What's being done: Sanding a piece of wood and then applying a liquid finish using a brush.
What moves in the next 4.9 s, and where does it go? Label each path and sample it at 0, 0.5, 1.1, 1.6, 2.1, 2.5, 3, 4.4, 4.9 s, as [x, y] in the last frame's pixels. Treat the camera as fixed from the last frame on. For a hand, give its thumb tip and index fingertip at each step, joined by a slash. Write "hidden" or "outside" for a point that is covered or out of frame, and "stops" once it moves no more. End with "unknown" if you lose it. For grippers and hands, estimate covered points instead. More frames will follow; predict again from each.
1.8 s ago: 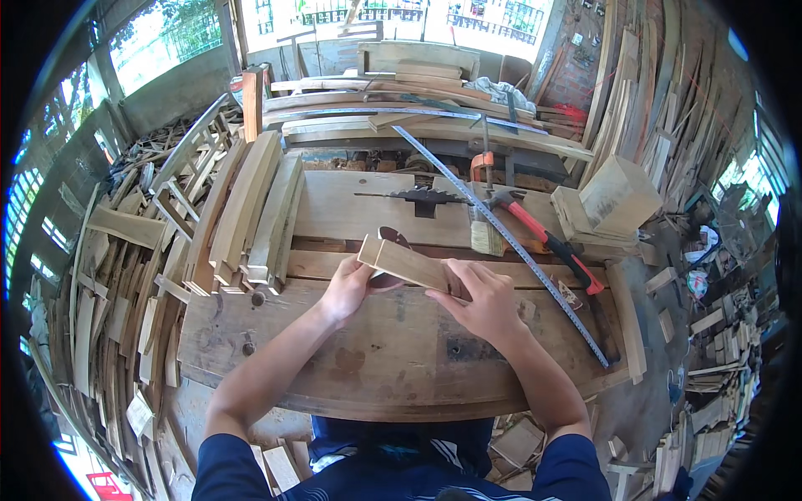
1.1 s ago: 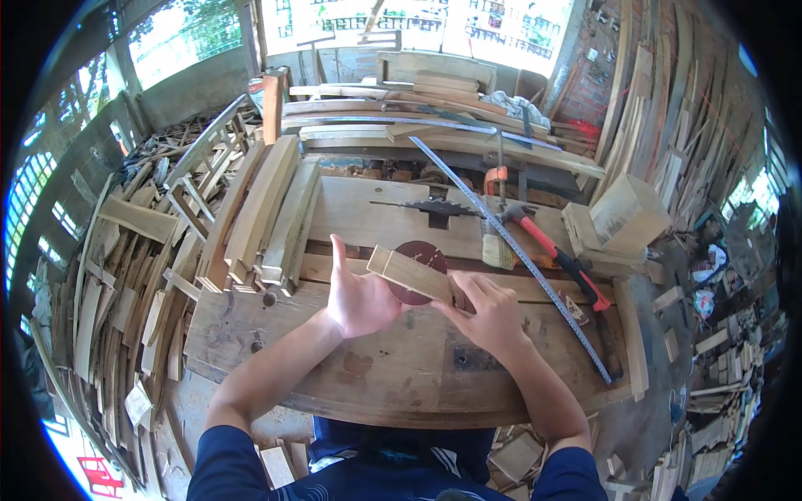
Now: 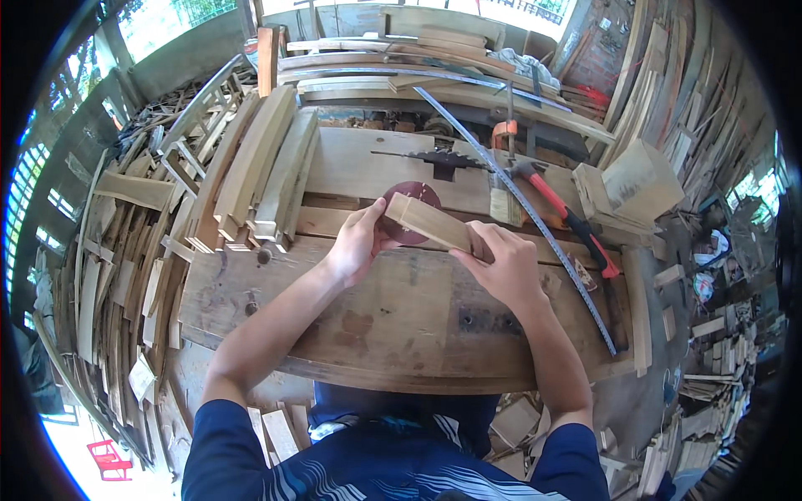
wooden slat with tenon ends: [436, 227] [444, 220] [429, 244] [463, 266] [471, 269] [465, 262] [464, 265] [510, 247] [522, 260]
round sanding disc: [410, 212] [387, 200] [384, 185] [371, 187] [359, 192] stops
paintbrush with orange handle: [503, 189] [503, 189] [503, 189] [503, 189] [512, 195] [498, 173] [532, 207] [415, 232] [410, 240]
left hand: [377, 197]/[402, 203] [358, 191]/[381, 194] [372, 196]/[379, 192] [376, 200]/[374, 179] [406, 284]/[398, 249] [412, 271]/[390, 244] [408, 275]/[388, 249] [373, 248]/[388, 245] [380, 227]/[384, 248]
right hand: [456, 253]/[470, 225] [461, 247]/[480, 221] [450, 264]/[463, 242] [524, 221]/[522, 203] [511, 217]/[513, 201] [506, 157]/[498, 155] [539, 197]/[525, 185] [393, 226]/[404, 231] [389, 238]/[404, 244]

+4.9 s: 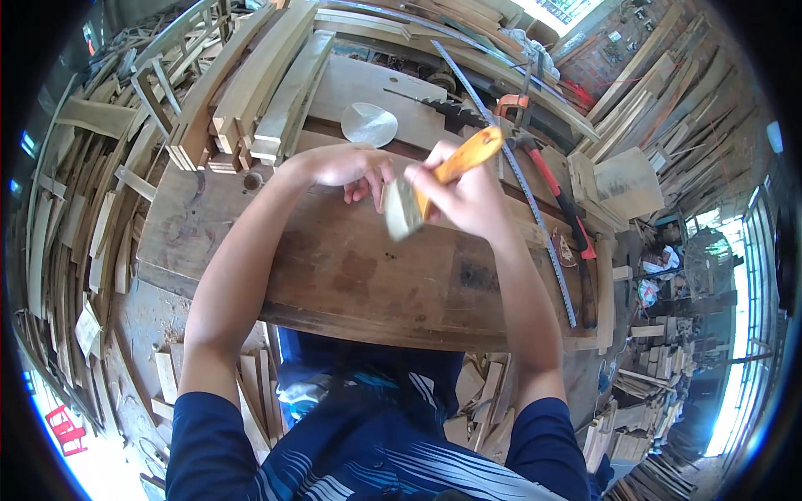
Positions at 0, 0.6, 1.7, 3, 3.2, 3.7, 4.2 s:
wooden slat with tenon ends: [520, 225] [517, 228] [494, 224] [458, 216] [445, 212] [460, 212] [456, 212]
paintbrush with orange handle: [432, 182] [447, 178] [430, 169] [583, 243] [519, 217] [567, 248] [582, 243]
left hand: [392, 164]/[389, 187] [389, 183]/[382, 190] [384, 189]/[379, 191] [386, 187]/[373, 193] [388, 187]/[378, 192] [384, 182]/[374, 185] [383, 180]/[374, 185]
right hand: [414, 175]/[426, 184] [434, 168]/[439, 169] [420, 168]/[424, 177] [574, 227]/[570, 232] [508, 205]/[505, 211] [556, 229]/[552, 237] [579, 228]/[576, 238]

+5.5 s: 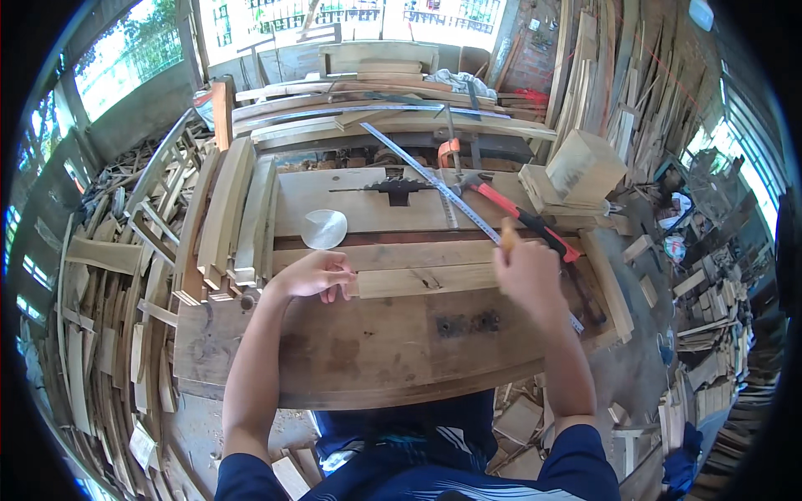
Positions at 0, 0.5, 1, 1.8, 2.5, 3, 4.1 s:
wooden slat with tenon ends: [426, 279] [473, 275] [405, 282] [427, 279] [428, 281] [496, 276] [427, 285]
paintbrush with orange handle: [508, 245] [390, 251] [408, 260] [482, 248] [481, 233] [438, 288] [452, 284]
left hand: [353, 277]/[349, 283] [355, 276]/[350, 284] [356, 277]/[351, 283] [363, 277]/[359, 282] [361, 279]/[356, 283] [384, 282]/[385, 295] [367, 297]/[368, 286]
right hand: [495, 251]/[502, 251] [391, 261]/[399, 262] [420, 262]/[425, 258] [470, 246]/[483, 252] [466, 221]/[465, 233] [426, 287]/[412, 278] [441, 276]/[437, 285]

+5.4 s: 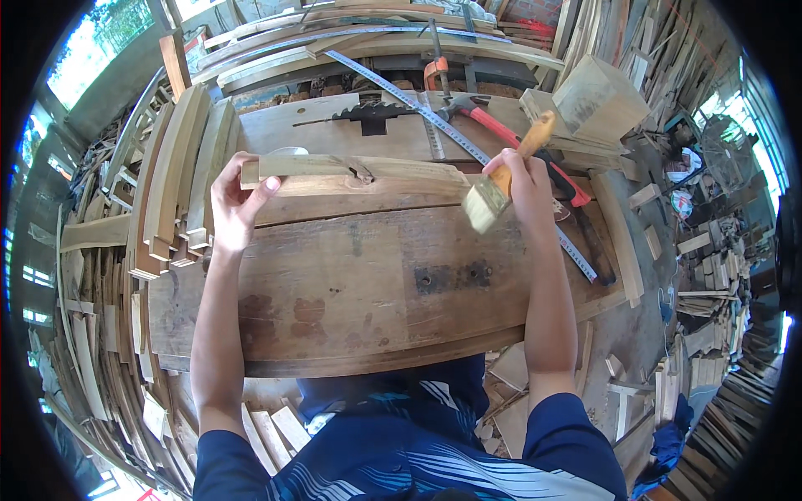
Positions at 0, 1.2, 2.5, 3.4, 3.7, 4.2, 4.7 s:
wooden slat with tenon ends: [361, 177] [340, 214] [386, 179] [374, 176] [387, 178] [395, 177] [387, 174]
paintbrush with orange handle: [504, 178] [420, 209] [504, 162] [470, 167] [426, 211] [397, 222] [409, 234]
left hand: [278, 180]/[266, 169] [352, 233]/[342, 194] [333, 222]/[313, 182] [328, 217]/[320, 160] [337, 229]/[337, 175] [328, 223]/[330, 177] [340, 216]/[337, 170]
right hand: [503, 148]/[484, 165] [418, 206]/[396, 191] [500, 146]/[492, 150] [471, 159]/[461, 142] [430, 210]/[412, 184] [404, 213]/[383, 193] [399, 234]/[377, 237]

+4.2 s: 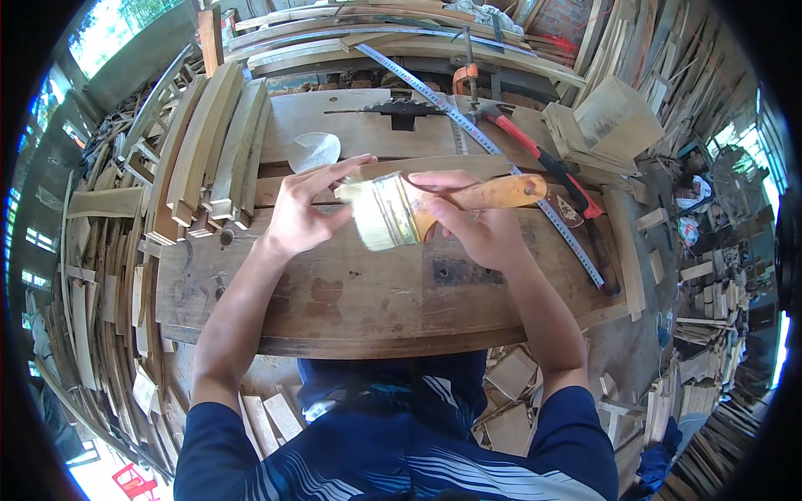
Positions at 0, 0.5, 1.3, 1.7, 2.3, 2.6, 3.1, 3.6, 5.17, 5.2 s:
wooden slat with tenon ends: [426, 167] [419, 162] [428, 168] [389, 180] [385, 183] [413, 175] [417, 176] [435, 178] stops
paintbrush with orange handle: [429, 205] [443, 215] [550, 359] [461, 172] [456, 175] [484, 160] [489, 179] [436, 220] [536, 149] [540, 151]
left hand: [356, 203]/[365, 158] [369, 197]/[373, 153] [362, 203]/[367, 159] [369, 209]/[373, 164] [367, 209]/[366, 165] [367, 205]/[363, 164] [367, 213]/[363, 170] [370, 217]/[377, 175] [372, 213]/[372, 174] [370, 212]/[368, 175]
right hand: [436, 198]/[417, 177] [433, 214]/[412, 216] outside [469, 125]/[434, 132] [443, 159]/[436, 166] [494, 137]/[480, 150] [488, 157]/[471, 164] [448, 189]/[413, 188] [543, 126]/[533, 139] [543, 126]/[535, 141]

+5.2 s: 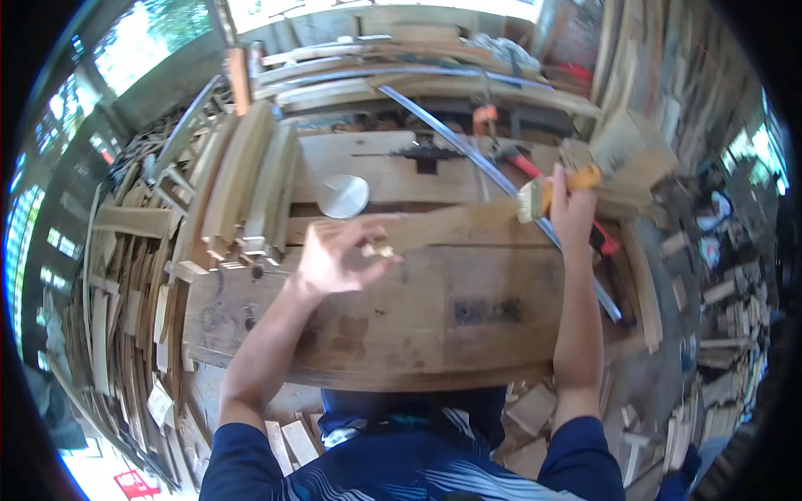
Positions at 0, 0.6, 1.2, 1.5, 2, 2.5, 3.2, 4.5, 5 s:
wooden slat with tenon ends: [451, 225] [450, 216] [415, 232] [447, 224] [451, 223] [454, 219] [451, 221] [411, 221] [407, 220]
paintbrush with orange handle: [553, 192] [549, 191] [487, 223] [461, 262] [450, 257] [448, 254] [465, 252] [504, 197] [510, 199]
left hand: [392, 258]/[390, 223] [381, 246]/[382, 211] [388, 258]/[387, 218] [389, 259]/[392, 221] [390, 262]/[398, 223] [389, 263]/[395, 226] [388, 258]/[394, 223] [326, 262]/[312, 209] [328, 265]/[313, 213]
right hand: [554, 168]/[548, 182] [552, 167]/[546, 181] [501, 195]/[480, 201] [461, 243]/[445, 244] [455, 244]/[440, 242] [455, 242]/[437, 238] [471, 227]/[455, 225] [512, 179]/[499, 189] [517, 176]/[503, 187]

